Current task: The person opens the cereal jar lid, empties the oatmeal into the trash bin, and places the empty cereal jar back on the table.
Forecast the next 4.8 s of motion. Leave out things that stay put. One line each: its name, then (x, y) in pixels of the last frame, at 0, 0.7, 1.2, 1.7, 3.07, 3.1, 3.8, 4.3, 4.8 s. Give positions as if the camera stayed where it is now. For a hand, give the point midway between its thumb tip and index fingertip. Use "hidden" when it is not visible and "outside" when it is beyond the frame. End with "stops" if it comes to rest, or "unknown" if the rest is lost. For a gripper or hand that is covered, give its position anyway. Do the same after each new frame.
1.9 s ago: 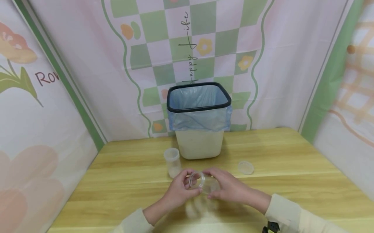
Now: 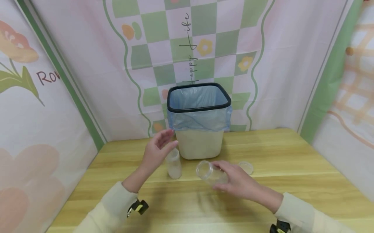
clear open plastic jar: (212, 173) (215, 171) (217, 171) (218, 170) (240, 126) (241, 125) (238, 91) (226, 82) (222, 81)
left hand: (182, 136) (176, 105) (177, 96) (181, 99) stops
right hand: (219, 177) (222, 174) (223, 173) (224, 172) (247, 130) (247, 128) (248, 93) (238, 83) (232, 82)

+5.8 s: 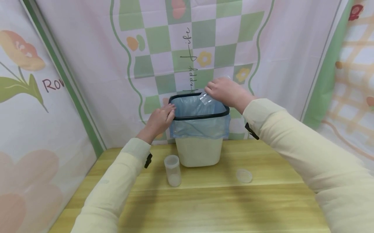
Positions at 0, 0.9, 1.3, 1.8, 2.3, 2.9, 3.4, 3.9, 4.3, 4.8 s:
clear open plastic jar: (214, 91) (214, 92) (213, 93) (212, 92) (212, 92) (210, 91) (208, 91) (206, 92) (205, 90) (205, 94)
right hand: (222, 91) (219, 94) (219, 94) (218, 95) (216, 96) (213, 97) stops

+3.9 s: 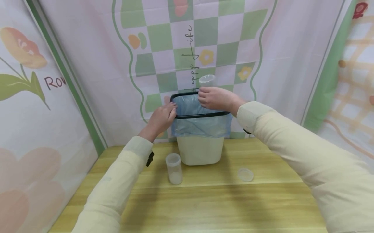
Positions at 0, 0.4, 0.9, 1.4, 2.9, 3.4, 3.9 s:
right hand: (214, 98) (213, 95) (213, 97) (212, 95) (210, 92) (209, 91) unknown

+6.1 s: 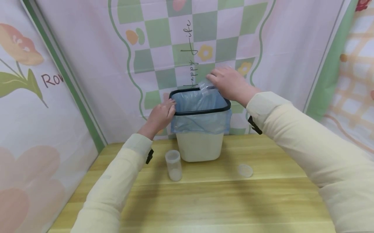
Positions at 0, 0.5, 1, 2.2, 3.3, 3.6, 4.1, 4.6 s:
clear open plastic jar: (212, 83) (217, 83) (224, 83) (241, 93) (250, 117) (251, 123) (249, 134) (247, 144)
right hand: (221, 80) (226, 84) (233, 84) (247, 98) (256, 117) (257, 123) (256, 133) (254, 142)

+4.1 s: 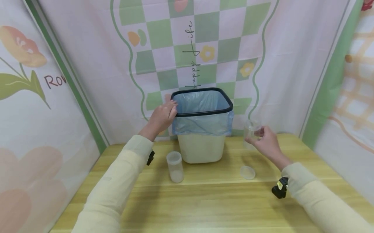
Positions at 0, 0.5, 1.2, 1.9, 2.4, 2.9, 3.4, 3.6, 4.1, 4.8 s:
clear open plastic jar: (252, 136) (250, 146) (248, 150) stops
left hand: (184, 105) (185, 105) (185, 105) (185, 105) (185, 105) (185, 105) (185, 104) (183, 104) (174, 112) (169, 138)
right hand: (258, 134) (256, 143) (255, 147) (255, 148) (255, 149) (258, 146) (262, 141) (263, 138) (263, 138) (249, 146)

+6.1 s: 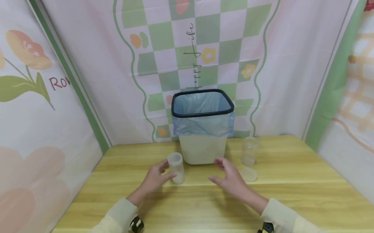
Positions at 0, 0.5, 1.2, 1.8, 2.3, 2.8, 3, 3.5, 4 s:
translucent jar with white lid: (176, 168) (176, 168) (177, 169) (181, 175) (186, 180) (190, 182) (192, 183) (194, 185) (194, 187)
left hand: (182, 166) (184, 167) (186, 168) (189, 174) (194, 179) (199, 182) (200, 183) (203, 186) (202, 188)
right hand: (220, 168) (212, 172) (203, 174) (201, 173) (201, 173) (205, 172) (205, 173) (205, 175) (204, 176)

